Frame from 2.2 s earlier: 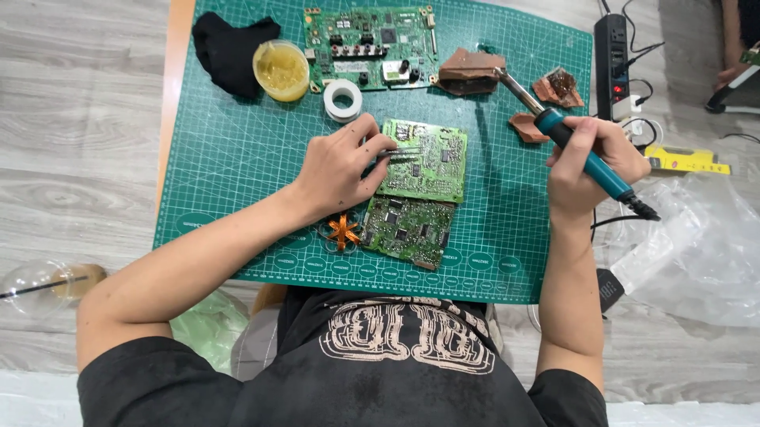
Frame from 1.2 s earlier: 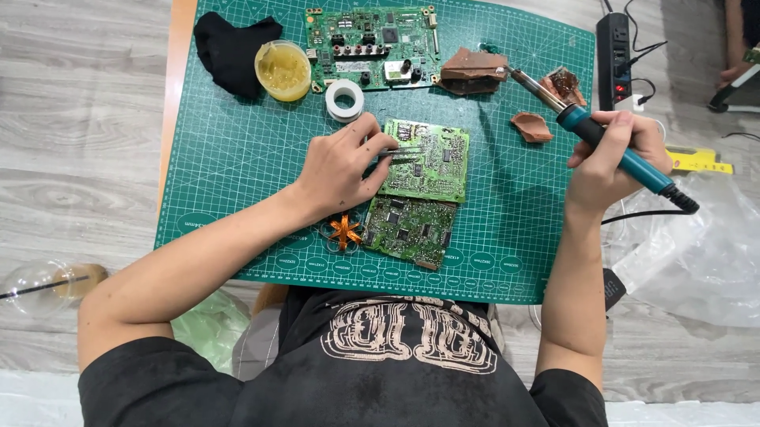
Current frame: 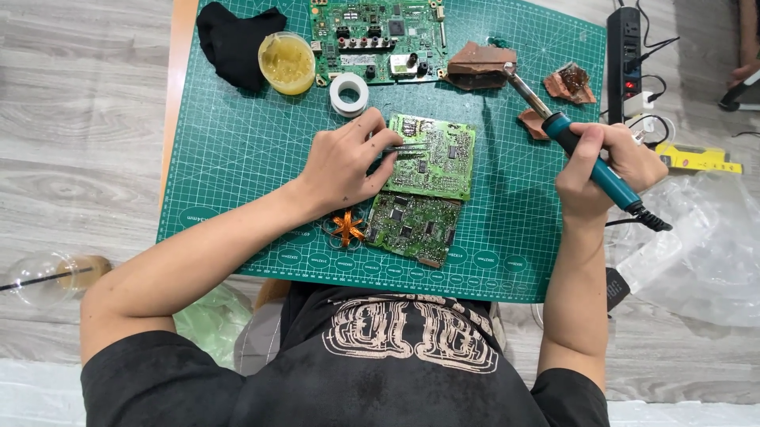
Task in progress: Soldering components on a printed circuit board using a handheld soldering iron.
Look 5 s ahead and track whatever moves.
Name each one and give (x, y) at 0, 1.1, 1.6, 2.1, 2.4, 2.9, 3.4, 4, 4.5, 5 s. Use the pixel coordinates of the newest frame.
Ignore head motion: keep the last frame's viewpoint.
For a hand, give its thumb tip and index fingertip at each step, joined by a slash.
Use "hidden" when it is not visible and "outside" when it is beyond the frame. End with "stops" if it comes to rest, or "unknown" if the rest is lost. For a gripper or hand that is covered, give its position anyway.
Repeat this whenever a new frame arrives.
teal and black soldering iron: (575, 142) (593, 129) (576, 119) (585, 123) (584, 121) (580, 119) (574, 125) (570, 147) (564, 145) (562, 146)
metal tweezers: (404, 148) (405, 150) (405, 149) (405, 150) (405, 150) (404, 151) (404, 151) (410, 164) stops
left hand: (392, 149)/(393, 139) (392, 149)/(394, 140) (392, 150)/(393, 140) (392, 150)/(393, 141) (392, 150)/(393, 141) (391, 152)/(393, 142) (392, 152)/(394, 142) (397, 162)/(400, 155) stops
right hand: (589, 129)/(574, 129) (610, 113)/(596, 113) (576, 103)/(577, 104) (600, 106)/(586, 107) (592, 105)/(584, 105) (589, 104)/(577, 102) (597, 106)/(570, 112) (608, 107)/(593, 120) (604, 107)/(582, 122) (599, 109)/(572, 135)

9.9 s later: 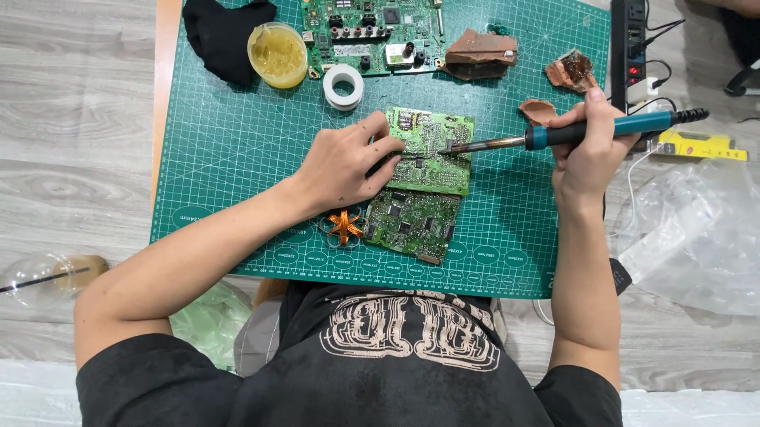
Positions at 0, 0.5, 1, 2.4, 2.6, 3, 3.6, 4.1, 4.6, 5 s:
teal and black soldering iron: (565, 134) (565, 134) (563, 135) (565, 132) (562, 133) (563, 132) (546, 141) (533, 143) stops
left hand: (394, 154)/(397, 145) (393, 155)/(396, 146) (393, 155)/(395, 147) (393, 155)/(394, 146) (394, 154)/(393, 147) (383, 141)/(388, 135) (385, 188)/(379, 146) (393, 195)/(379, 142) stops
right hand: (599, 95)/(570, 126) (599, 95)/(571, 124) (597, 95)/(571, 127) (601, 95)/(572, 122) (598, 94)/(565, 125) (600, 94)/(569, 123) (568, 109)/(542, 125) (548, 112)/(527, 129) stops

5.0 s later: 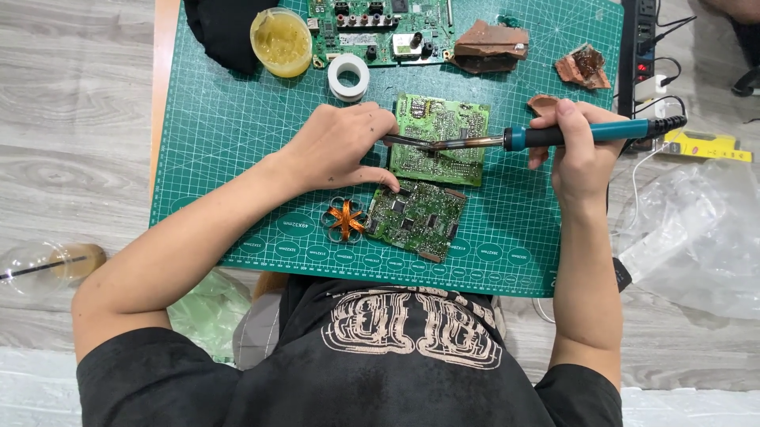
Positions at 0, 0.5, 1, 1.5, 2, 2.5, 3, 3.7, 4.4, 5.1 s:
metal tweezers: (403, 140) (403, 127) stops
left hand: (401, 189)/(388, 133) (392, 133)/(385, 124) stops

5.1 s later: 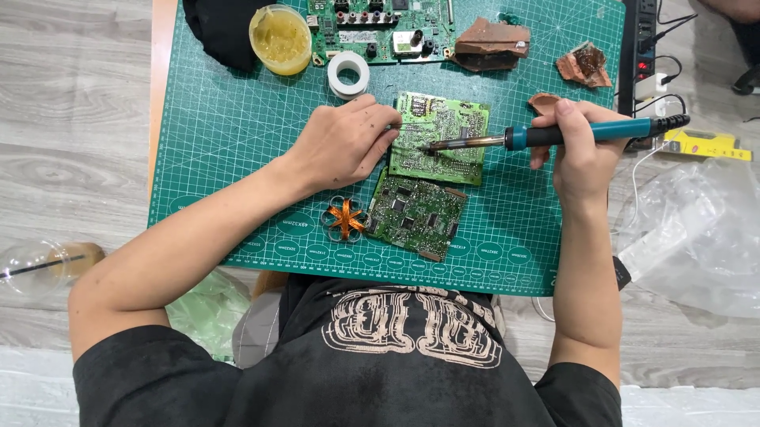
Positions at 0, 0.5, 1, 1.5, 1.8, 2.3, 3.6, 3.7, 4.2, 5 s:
metal tweezers: (405, 127) (393, 105) (395, 107) (394, 106) (394, 108) (397, 109) (404, 123) (405, 123) (406, 130) (406, 132)
left hand: (392, 128)/(395, 120) (380, 108)/(384, 103) (382, 109)/(386, 104) (383, 110)/(385, 105) (383, 111)/(385, 105) (384, 113)/(386, 106) (392, 127)/(398, 117) (392, 127)/(398, 117) (393, 131)/(399, 124) (395, 133)/(401, 127)

